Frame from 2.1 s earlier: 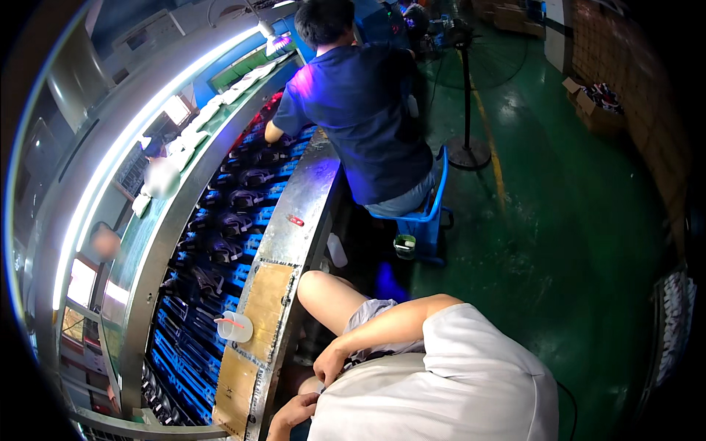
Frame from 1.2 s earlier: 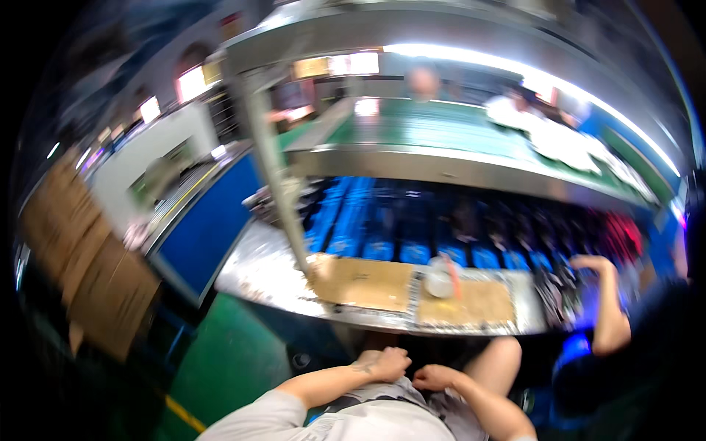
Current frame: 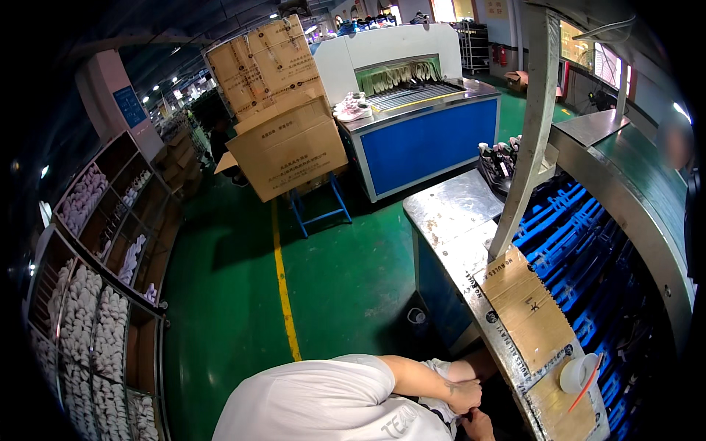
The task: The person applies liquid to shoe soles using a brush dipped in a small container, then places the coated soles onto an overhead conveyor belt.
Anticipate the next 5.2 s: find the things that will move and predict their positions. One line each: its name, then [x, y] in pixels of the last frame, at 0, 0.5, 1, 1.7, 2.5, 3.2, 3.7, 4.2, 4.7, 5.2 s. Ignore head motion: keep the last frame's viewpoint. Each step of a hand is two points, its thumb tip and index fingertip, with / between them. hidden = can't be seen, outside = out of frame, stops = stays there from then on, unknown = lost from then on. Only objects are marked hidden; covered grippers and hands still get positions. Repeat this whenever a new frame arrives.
left hand: [467, 409]/[470, 404] [474, 388]/[470, 376] [478, 389]/[469, 383] [481, 386]/[473, 380] [480, 386]/[473, 377] [469, 391]/[459, 369] [473, 391]/[459, 374] unknown
right hand: [462, 419]/[469, 413] [465, 417]/[471, 406] [464, 424]/[469, 417] [462, 420]/[465, 414] [464, 413]/[479, 403] [466, 400]/[470, 392] [472, 396]/[475, 388] [472, 390]/[476, 390] [470, 392]/[473, 396] [470, 398]/[474, 395]

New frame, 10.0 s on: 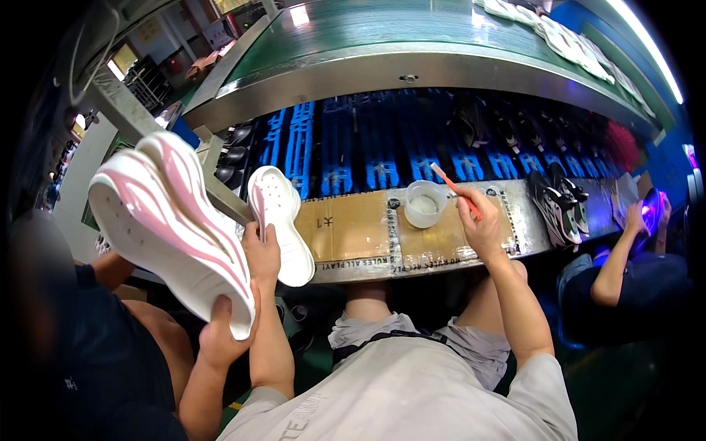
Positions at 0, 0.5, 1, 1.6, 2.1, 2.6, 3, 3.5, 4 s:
orange-handled brush: [455, 189] [456, 197] [466, 198] [460, 225] [456, 224] [439, 275] [433, 282] [434, 244] [509, 246]
white and pink shoe sole: [281, 226] [343, 257] [377, 274] [391, 283] [392, 274] [380, 222] [371, 209] [388, 237] [392, 102]
left hand: [269, 227]/[263, 226] [320, 259]/[346, 230] [352, 264]/[387, 254] [363, 257]/[409, 266] [363, 259]/[409, 260] [362, 240]/[373, 195] [380, 249]/[343, 183] [363, 250]/[385, 228] [331, 67]/[424, 71]
right hand: [458, 204]/[459, 194] [464, 197]/[461, 196] [481, 206]/[476, 198] [491, 218]/[479, 217] [481, 221]/[469, 219] [469, 273]/[459, 272] [462, 273]/[447, 282] [474, 237]/[452, 243] [541, 255]/[527, 250]

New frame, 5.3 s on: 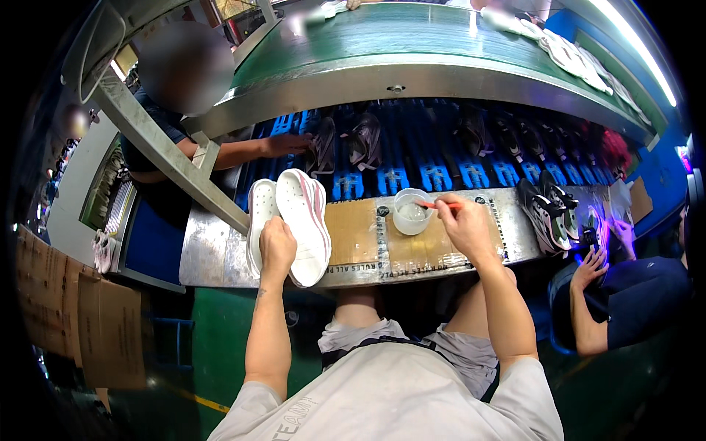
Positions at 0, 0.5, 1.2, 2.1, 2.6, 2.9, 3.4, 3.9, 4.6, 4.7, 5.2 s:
orange-handled brush: [438, 205] [438, 213] [453, 216] [403, 238] [402, 272] [416, 241] [422, 263] [424, 257] [412, 311] [412, 308] [463, 230]
white and pink shoe sole: [303, 226] [287, 229] [312, 251] [376, 235] [375, 244] [375, 247] [351, 222] [324, 239] [354, 254] [355, 252] [367, 229]
left hand: [288, 223]/[282, 227] [318, 237]/[281, 219] [315, 250]/[360, 234] [349, 240]/[381, 232] [347, 249]/[377, 243] [351, 274]/[385, 252] [351, 274]/[367, 223] [372, 266]/[350, 210] [371, 238]/[361, 197] [374, 242]/[361, 198] [373, 291]/[360, 237]
right hand: [438, 203]/[438, 203] [447, 214]/[444, 210] [466, 220]/[458, 215] [408, 241]/[406, 238] [407, 272]/[405, 272] [426, 245]/[420, 241] [434, 266]/[427, 263] [439, 256]/[427, 258] [431, 309]/[415, 309] [434, 303]/[413, 306] [495, 234]/[471, 229]

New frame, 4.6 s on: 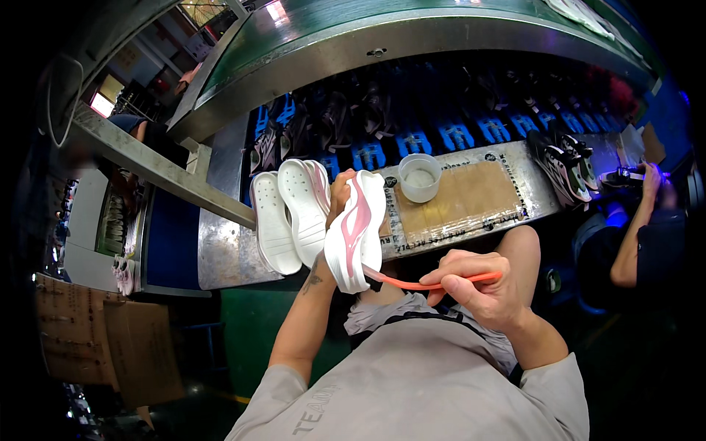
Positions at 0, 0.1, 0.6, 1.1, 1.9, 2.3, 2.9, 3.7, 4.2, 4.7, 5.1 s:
orange-handled brush: [425, 286] [424, 282] [470, 189] [481, 212] [442, 173] [443, 167] [446, 199] [433, 249] [429, 237] [484, 195] [496, 211]
white and pink shoe sole: [355, 232] [357, 229] [369, 203] outside outside hidden hidden hidden hidden hidden hidden
white and pink shoe sole: [274, 224] [274, 224] [274, 224] [274, 224] [253, 223] [307, 241] [377, 271] [325, 195] [341, 194] [368, 242] outside
left hand: [375, 212]/[359, 171] [379, 215]/[359, 172] [386, 268]/[365, 213] [266, 16]/[290, 11] [246, 230]/[245, 226] [282, 248]/[320, 219] [350, 237]/[405, 253] [310, 214]/[323, 170] [370, 243]/[333, 177] [339, 242]/[385, 227] [238, 23]/[282, 7]
right hand: [445, 281]/[428, 283] [447, 275]/[425, 281] [506, 190]/[479, 187] [507, 218]/[489, 213] [454, 171]/[450, 170] [449, 166]/[449, 166] [457, 198]/[447, 198] [448, 247]/[439, 246] [447, 225]/[425, 237] [509, 198]/[491, 195] [523, 214]/[505, 211]

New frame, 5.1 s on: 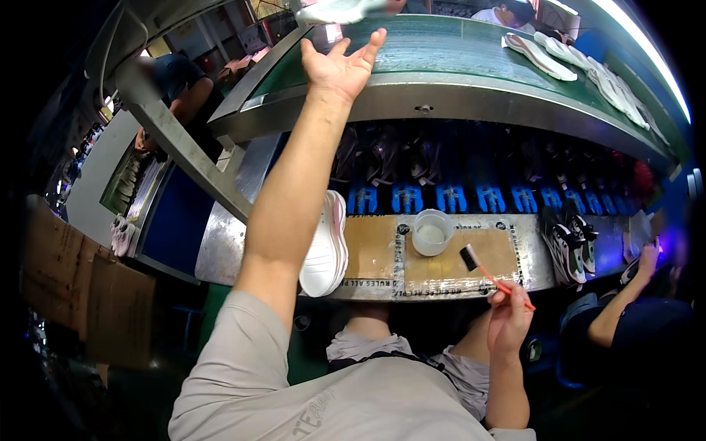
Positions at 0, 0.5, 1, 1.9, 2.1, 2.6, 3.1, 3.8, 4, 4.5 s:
orange-handled brush: [495, 281] [476, 272] [452, 234] [427, 265] [433, 280] [429, 303] [433, 323] [500, 267] [488, 278] [480, 267]
white and pink shoe sole: [322, 248] [323, 241] [320, 247] [359, 247] [336, 230] [361, 290] [365, 267] [385, 211] [336, 11] [336, 11]
left hand: [305, 41]/[349, 37] [323, 243]/[308, 240] [298, 248]/[322, 240] [351, 292]/[378, 245] [353, 285]/[359, 229] [397, 297]/[374, 232] [381, 258]/[369, 226] [327, 204]/[398, 190] [314, 33]/[354, 28] [337, 236]/[316, 238]
right hand: [519, 289]/[503, 283] [491, 275]/[481, 270] [455, 230]/[457, 231] [440, 272]/[434, 263] [446, 287]/[439, 283] [448, 303]/[433, 302] [453, 315]/[428, 319] [522, 276]/[506, 268] [511, 285]/[497, 279] [492, 269]/[482, 265]

